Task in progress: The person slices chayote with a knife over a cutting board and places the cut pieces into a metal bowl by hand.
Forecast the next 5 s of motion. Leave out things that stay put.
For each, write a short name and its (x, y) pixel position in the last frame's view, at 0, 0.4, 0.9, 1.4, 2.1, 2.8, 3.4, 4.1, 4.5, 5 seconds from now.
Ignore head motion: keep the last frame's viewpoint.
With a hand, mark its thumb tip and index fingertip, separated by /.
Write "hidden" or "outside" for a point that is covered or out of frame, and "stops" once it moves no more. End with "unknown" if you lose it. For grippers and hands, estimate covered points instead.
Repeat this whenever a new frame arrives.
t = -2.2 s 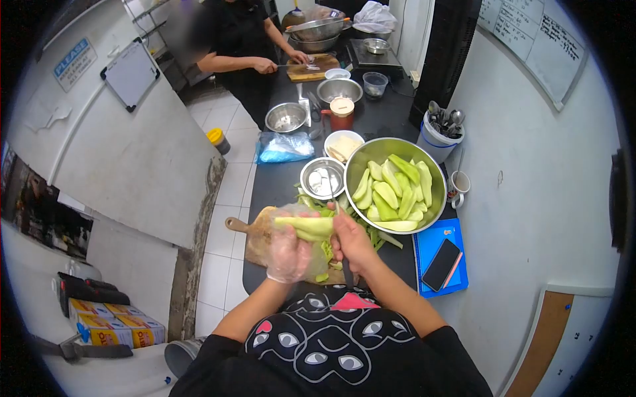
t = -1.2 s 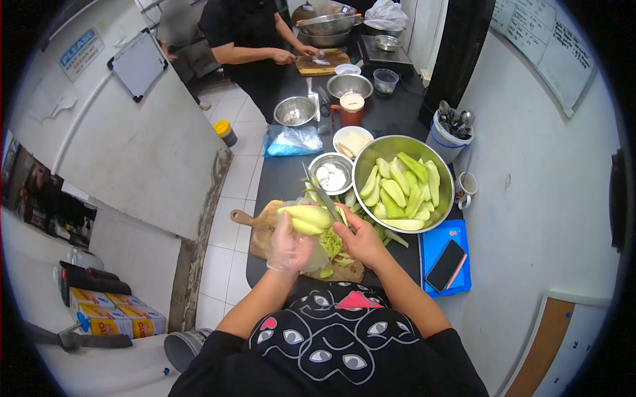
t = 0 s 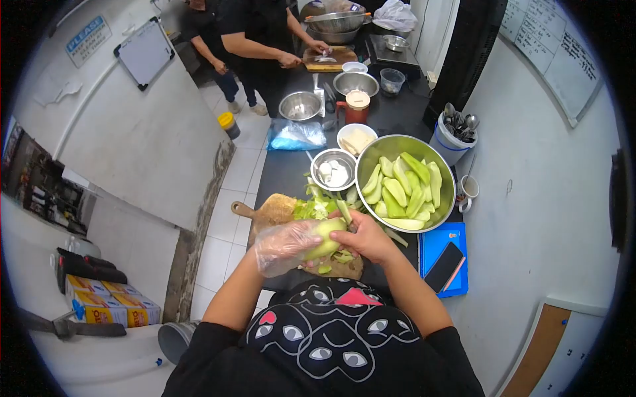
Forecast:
kitchen knife: (343, 209) (317, 233) (309, 227) (300, 242) (320, 234) (318, 244) (329, 213) (332, 227) (330, 224) (331, 216)
peeled chayote piece: (324, 237) (306, 216) (311, 215) (302, 239) (307, 229) (316, 229) (304, 229) (306, 234) (305, 234) (311, 237)
left hand: (321, 235)/(332, 230) (299, 212)/(316, 215) (300, 211)/(313, 232) (307, 247)/(311, 238) (303, 233)/(311, 223) (299, 239)/(315, 227) (295, 224)/(308, 219) (309, 238)/(319, 229) (310, 247)/(312, 224) (308, 228)/(325, 228)
right hand: (330, 235)/(329, 218) (338, 254)/(338, 221) (330, 251)/(344, 206) (325, 261)/(326, 218) (342, 249)/(337, 228) (343, 257)/(336, 231) (342, 237)/(339, 215) (354, 236)/(333, 254) (355, 232)/(331, 255) (354, 229)/(334, 247)

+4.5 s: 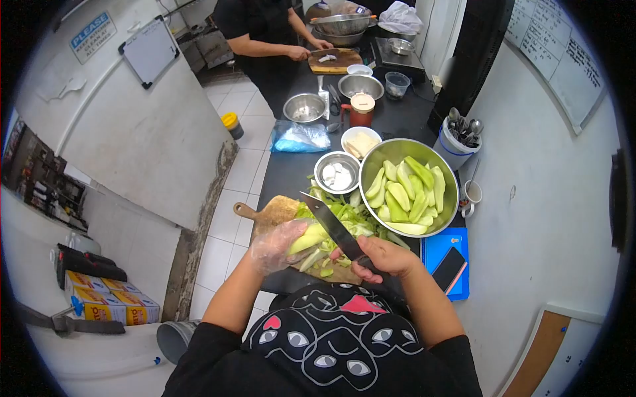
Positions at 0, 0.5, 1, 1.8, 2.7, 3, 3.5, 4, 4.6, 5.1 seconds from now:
kitchen knife: (334, 228) (335, 219) (330, 231) (303, 211) (321, 193) (326, 205) (336, 234) (345, 242) (347, 242) (345, 238)
peeled chayote piece: (308, 237) (314, 240) (303, 236) (323, 203) (314, 216) (313, 220) (370, 187) (381, 207) hidden hidden
peeled chayote piece: hidden hidden hidden hidden hidden hidden hidden hidden (386, 218) (370, 175)
left hand: (313, 250)/(316, 228) (312, 231)/(329, 232) (293, 237)/(315, 231) (327, 220)/(326, 203) (313, 220)/(316, 211) (310, 229)/(314, 213) (367, 201)/(366, 188) (381, 210)/(378, 207) (385, 218)/(382, 213) (363, 163)/(381, 168)
right hand: (359, 236)/(334, 259) (357, 234)/(337, 251) (329, 227)/(327, 242) (320, 247)/(340, 190) (331, 234)/(322, 210) (335, 227)/(330, 216) (341, 249)/(341, 234) (345, 245)/(343, 238) (347, 245)/(344, 241) (346, 245)/(347, 237)

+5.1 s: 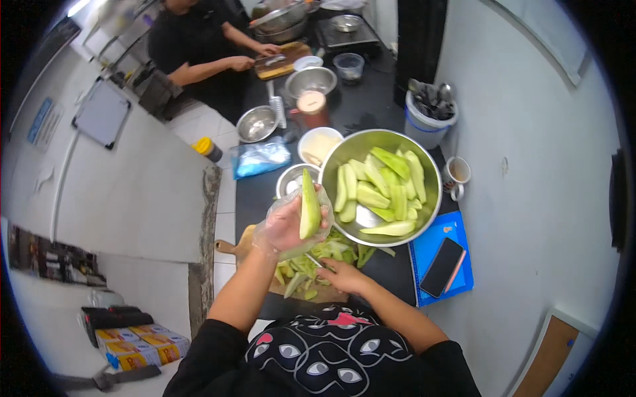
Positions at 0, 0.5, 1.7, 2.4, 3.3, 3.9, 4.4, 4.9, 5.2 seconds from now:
kitchen knife: (316, 261) (317, 254) (275, 280) (269, 283) (268, 267) (305, 253) (278, 247) (261, 268) (262, 265)
peeled chayote piece: (309, 205) (243, 252) (279, 261) (271, 256) (291, 289) (264, 269) (261, 252) (273, 254) (261, 262)
left hand: (295, 197)/(322, 192) (226, 241)/(256, 232) (272, 254)/(285, 249) (263, 244)/(284, 242) (285, 278)/(298, 270) (244, 259)/(270, 257) (254, 246)/(270, 240) (262, 255)/(274, 249) (263, 265)/(277, 254)
right hand: (316, 270)/(321, 258) (327, 279)/(329, 264) (299, 302)/(295, 273) (292, 304)/(292, 275) (288, 289)/(297, 252) (315, 263)/(317, 269) (293, 279)/(300, 254) (280, 294)/(283, 253) (281, 295)/(279, 255)

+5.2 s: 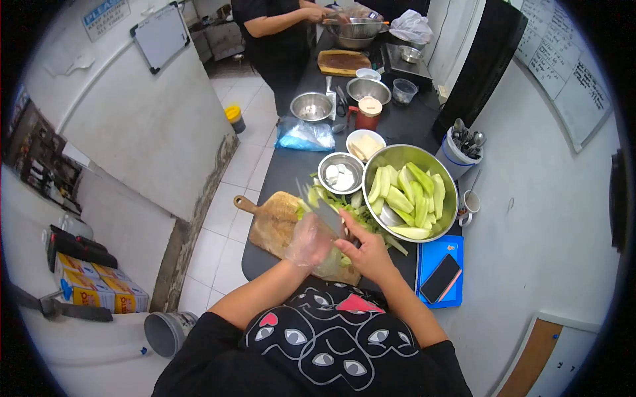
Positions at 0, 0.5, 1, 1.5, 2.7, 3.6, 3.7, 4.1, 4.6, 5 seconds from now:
kitchen knife: (325, 212) (313, 223) (314, 224) (335, 202) (316, 228) (360, 195) (358, 198) (361, 193) (326, 204) (333, 205)
peeled chayote piece: (316, 213) (318, 208) (322, 206) (322, 213) (322, 207) (327, 216) (326, 217) (349, 214) (330, 206) (319, 205)
left hand: (320, 215)/(331, 211) (313, 207)/(320, 206) (313, 198)/(322, 200) (329, 213)/(326, 202) (312, 200)/(321, 194) (326, 202)/(339, 194) (325, 202)/(339, 193) (338, 208)/(342, 192) (321, 203)/(346, 201) (308, 186)/(330, 185)
right hand: (334, 247)/(344, 208) (329, 253)/(341, 212) (330, 254)/(344, 210) (339, 237)/(349, 207) (333, 257)/(342, 221) (353, 230)/(354, 207) (344, 235)/(354, 205) (340, 236)/(351, 208) (336, 236)/(343, 204) (348, 238)/(353, 218)

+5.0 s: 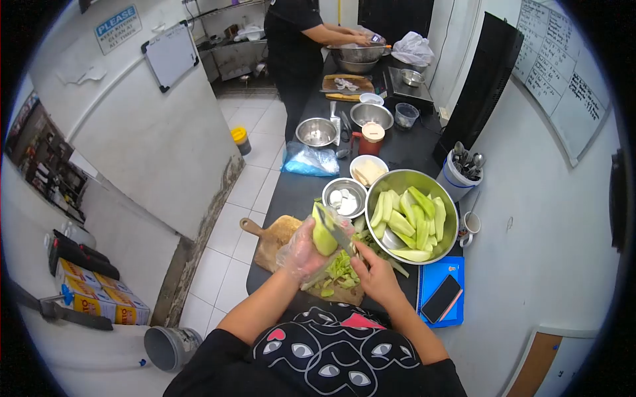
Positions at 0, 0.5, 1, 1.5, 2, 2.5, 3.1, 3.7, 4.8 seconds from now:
kitchen knife: (336, 230) (325, 250) (319, 253) (325, 243) (334, 248) (329, 249) (329, 251) (330, 246) (341, 245)
peeled chayote piece: (323, 230) (310, 217) (307, 221) (319, 236) (313, 227) (303, 220) (299, 225) (298, 222) (306, 216)
left hand: (313, 213)/(333, 211) (291, 207)/(316, 207) (285, 209)/(310, 212) (300, 224)/(327, 228) (297, 213)/(324, 211) (281, 208)/(311, 205) (297, 224)/(308, 212) (276, 208)/(301, 203) (288, 198)/(308, 197)
right hand: (350, 262)/(355, 243) (342, 276)/(354, 251) (339, 278)/(348, 251) (336, 272)/(346, 245) (349, 272)/(354, 260) (346, 274)/(353, 258) (345, 277)/(348, 256) (346, 275)/(343, 263) (362, 272)/(356, 244)

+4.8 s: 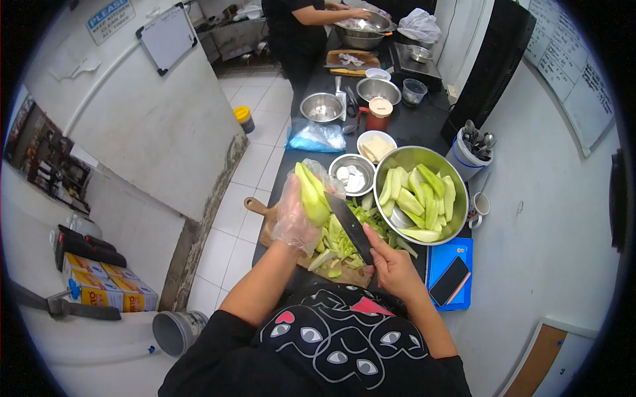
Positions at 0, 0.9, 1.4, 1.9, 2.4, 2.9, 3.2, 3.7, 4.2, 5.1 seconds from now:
kitchen knife: (350, 225) (346, 225) (347, 225) (347, 226) (344, 221) (341, 219) (337, 218) (338, 218) (339, 209) (318, 214)
peeled chayote piece: (312, 195) (313, 195) (314, 198) (315, 198) (316, 202) (317, 206) (313, 206) (314, 206) (325, 214) (312, 198)
left hand: (293, 176)/(314, 174) (318, 191)/(323, 183) (315, 200)/(321, 197) (308, 193)/(318, 184) (305, 189)/(317, 183) (309, 193)/(321, 183) (295, 192)/(308, 187) (300, 196)/(311, 178) (317, 202)/(326, 187) (280, 190)/(315, 185)
right hand: (372, 253)/(365, 225) (369, 255)/(363, 225) (371, 254)/(363, 223) (368, 255)/(363, 225) (365, 255)/(361, 224) (362, 253)/(358, 222) (360, 254)/(355, 221) (362, 251)/(356, 220) (358, 245)/(356, 212) (347, 261)/(342, 233)

